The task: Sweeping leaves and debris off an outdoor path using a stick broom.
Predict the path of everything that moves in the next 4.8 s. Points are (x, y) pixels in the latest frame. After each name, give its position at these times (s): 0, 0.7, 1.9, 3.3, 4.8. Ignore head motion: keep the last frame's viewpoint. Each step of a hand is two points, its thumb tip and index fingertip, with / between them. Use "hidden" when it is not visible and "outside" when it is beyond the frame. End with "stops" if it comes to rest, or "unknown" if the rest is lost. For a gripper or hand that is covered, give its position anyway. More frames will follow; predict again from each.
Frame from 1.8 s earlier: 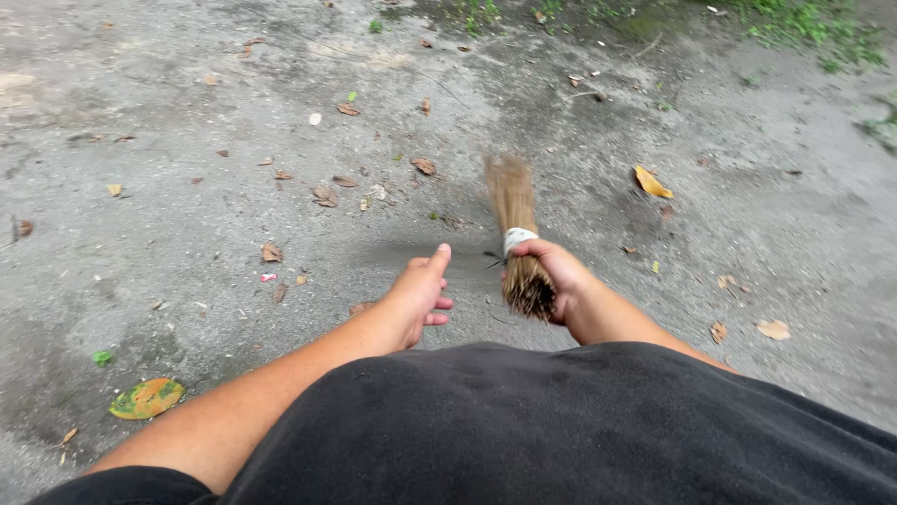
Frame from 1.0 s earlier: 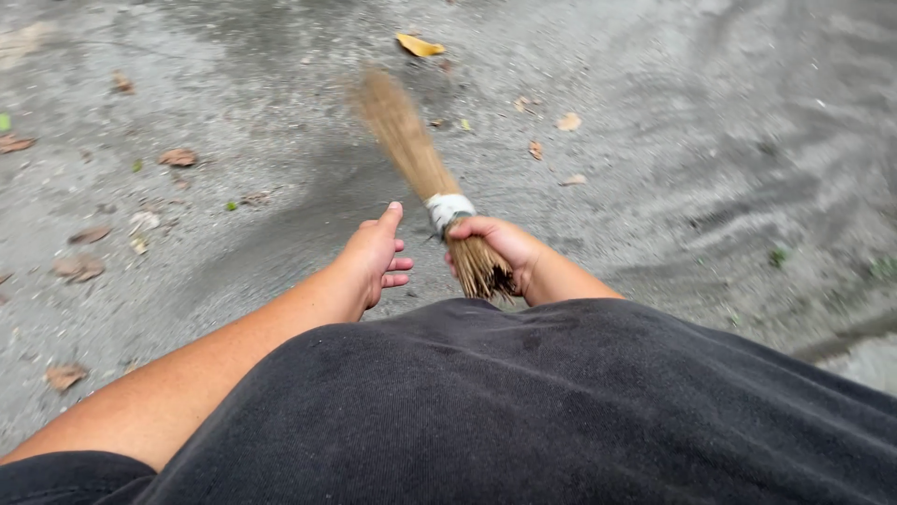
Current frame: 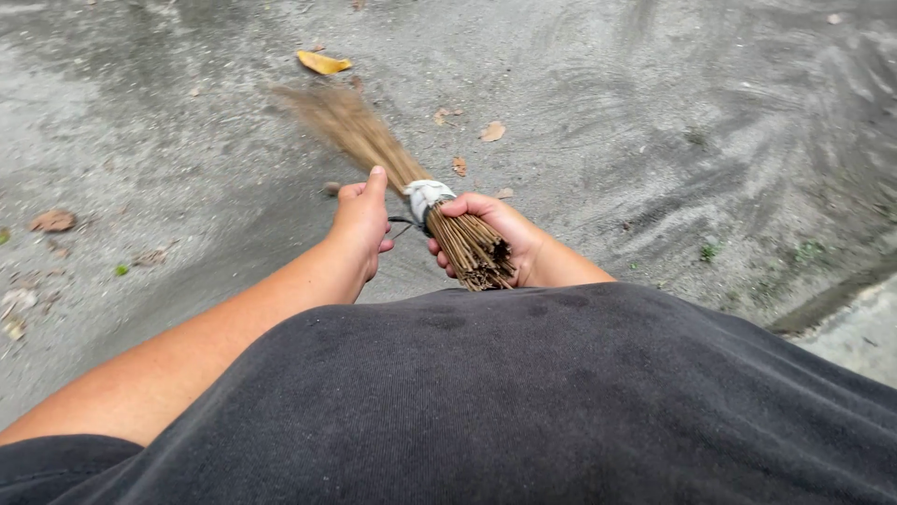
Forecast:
stick broom with white binding: (425, 201) (368, 184) (436, 18) outside outside
long yellow-orange leaf: (322, 63) (322, 63) outside outside outside
left hand: (377, 170)/(377, 190) (334, 130)/(339, 157) (432, 11)/(432, 42) outside/(378, 4) outside
right hand: (446, 209)/(428, 229) (394, 190)/(381, 193) (444, 32)/(429, 54) outside outside

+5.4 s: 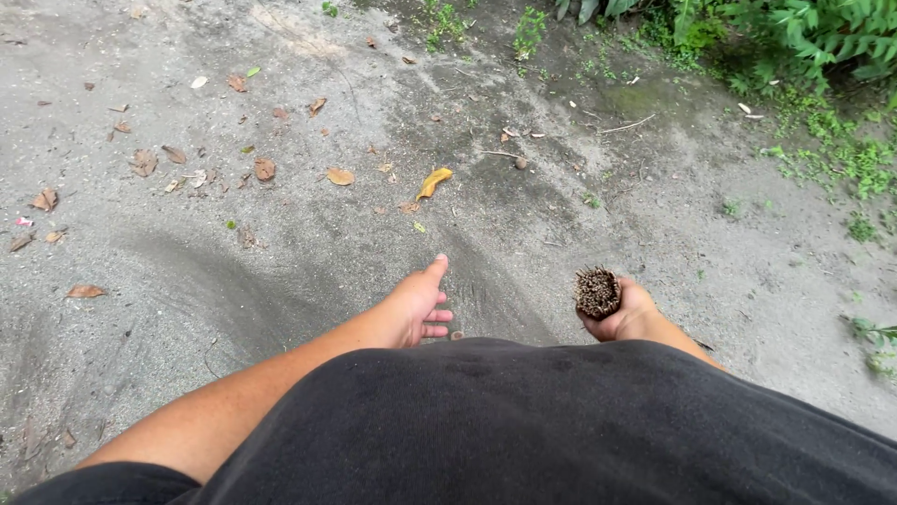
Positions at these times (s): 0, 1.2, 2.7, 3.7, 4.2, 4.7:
stick broom with white binding: (597, 292) (565, 245) (555, 134) (541, 115) (697, 200) (672, 151)
left hand: (441, 259)/(437, 279) (466, 192)/(456, 217) (480, 147)/(470, 174) (493, 158)/(484, 183) (554, 167)/(536, 192) (625, 157)/(607, 182)
right hand: (612, 282)/(589, 279) (571, 223)/(554, 231) (567, 133)/(550, 150) (571, 111)/(543, 136) (718, 192)/(694, 196) (690, 158)/(669, 176)

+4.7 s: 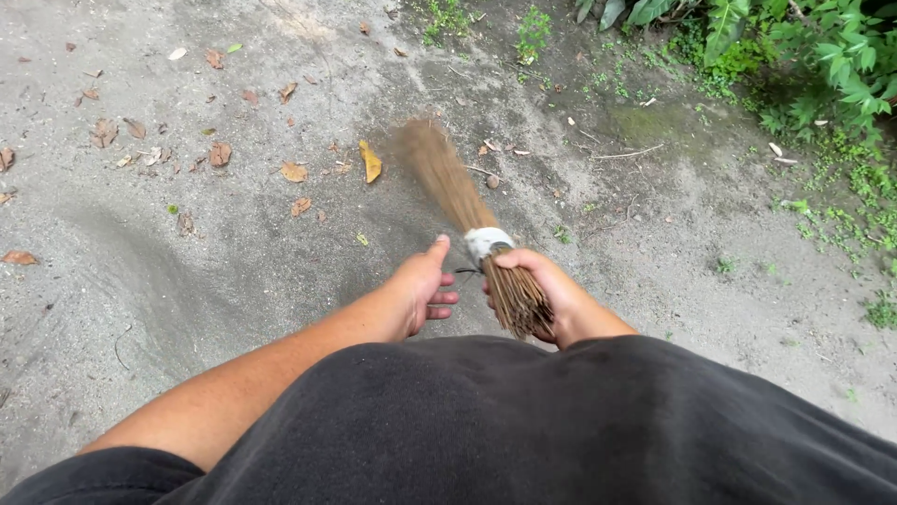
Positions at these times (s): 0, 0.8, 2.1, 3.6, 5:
stick broom with white binding: (485, 244) (480, 236) (663, 180) (685, 91) outside
left hand: (442, 239)/(441, 257) (440, 185)/(437, 208) (615, 158)/(590, 181) (649, 33)/(628, 62) outside
right hand: (499, 260)/(484, 273) (487, 248)/(479, 262) (667, 195)/(650, 205) (673, 87)/(667, 100) outside

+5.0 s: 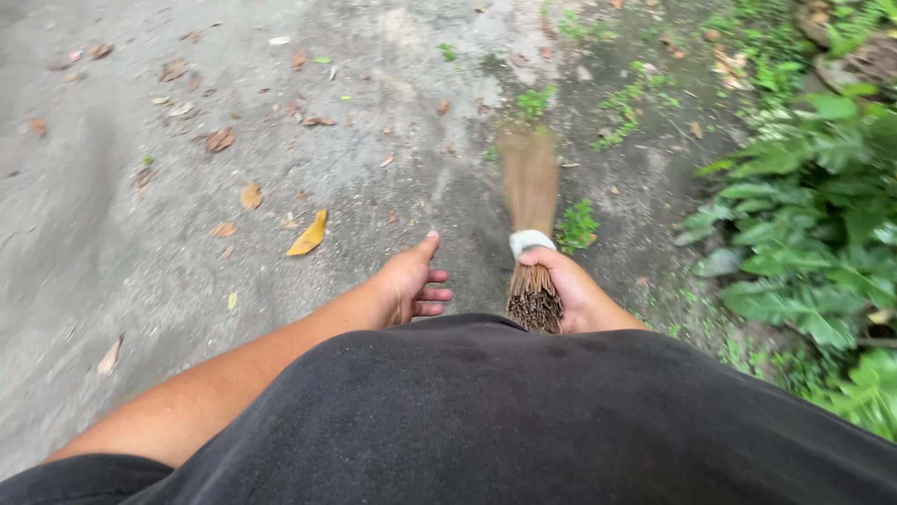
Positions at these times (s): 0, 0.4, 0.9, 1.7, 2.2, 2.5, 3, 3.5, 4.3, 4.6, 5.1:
stick broom with white binding: (531, 244) (468, 225) (423, 119) outside hidden outside hidden outside outside outside (161, 167)
long yellow-orange leaf: (308, 234) (308, 234) (308, 234) outside (490, 55) stops
left hand: (434, 235)/(426, 252) (382, 210)/(385, 230) (358, 149)/(377, 178) unknown
right hand: (523, 258)/(515, 266) (463, 212)/(456, 225) (454, 112)/(442, 143) outside unknown

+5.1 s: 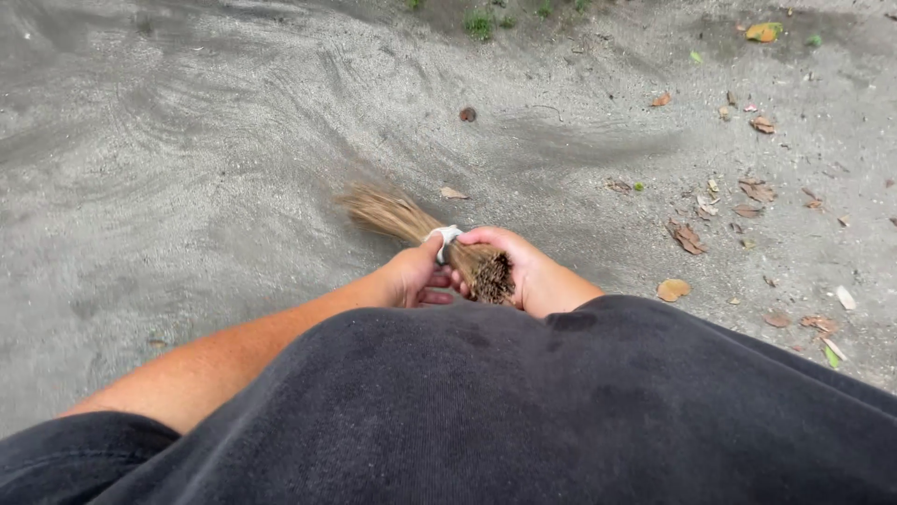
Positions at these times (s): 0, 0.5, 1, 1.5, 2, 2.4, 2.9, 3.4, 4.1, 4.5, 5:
stick broom with white binding: (446, 243) (475, 249) (526, 263) (655, 249) (696, 219) (717, 140) (820, 151) (840, 45) (861, 21) (801, 9) outside
left hand: (438, 231)/(458, 258) (395, 244)/(404, 263) (478, 241)/(482, 261) (577, 228)/(574, 249) (625, 166)/(614, 190) (676, 127)/(661, 154) (751, 105)/(724, 130) (826, 50)/(805, 90) outside/(763, 15) outside/(771, 14) outside
right hand: (462, 239)/(451, 260) (457, 246)/(456, 248) (535, 267)/(528, 267) (640, 251)/(639, 252) (701, 219)/(690, 225) (721, 145)/(701, 151) (834, 147)/(814, 155) (857, 49)/(826, 59) (847, 19)/(845, 30) (823, 2)/(792, 22) outside

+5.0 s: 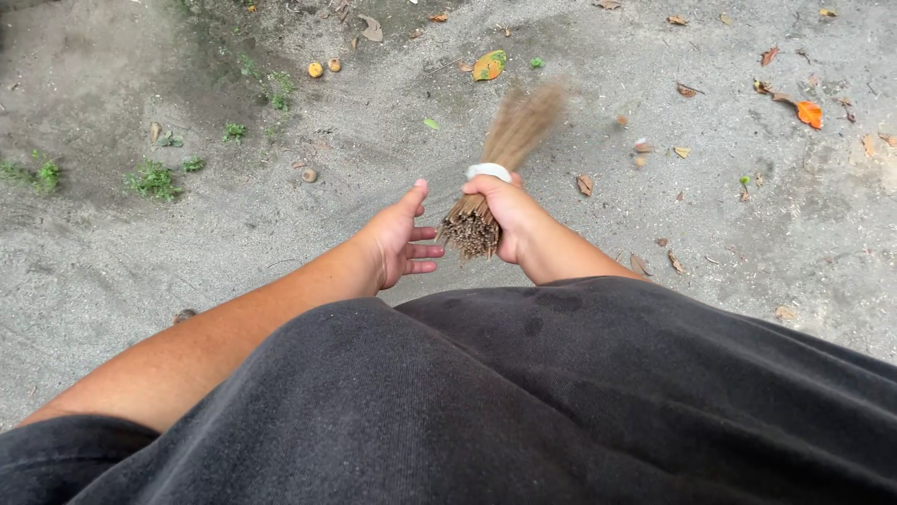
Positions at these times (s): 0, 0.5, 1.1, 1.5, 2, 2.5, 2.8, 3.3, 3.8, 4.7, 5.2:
stick broom with white binding: (488, 175) (481, 193) (594, 150) (621, 168) (669, 257) (565, 248) (618, 121) (597, 225) (714, 301) (817, 367) outside
left hand: (422, 182)/(423, 209) (447, 168)/(437, 194) (565, 139)/(550, 177) (632, 146)/(609, 194) (679, 272)/(661, 304) (584, 249)/(563, 249) (632, 150)/(618, 158) (587, 247)/(560, 240) (713, 344)/(683, 358) (805, 404)/(764, 376) outside
right hand: (466, 184)/(487, 172) (497, 182)/(478, 195) (623, 155)/(587, 168) (628, 167)/(616, 179) (657, 260)/(664, 265) (594, 246)/(577, 238) (642, 110)/(608, 115) (596, 202)/(585, 198) (719, 322)/(694, 304) (817, 399)/(782, 369) outside

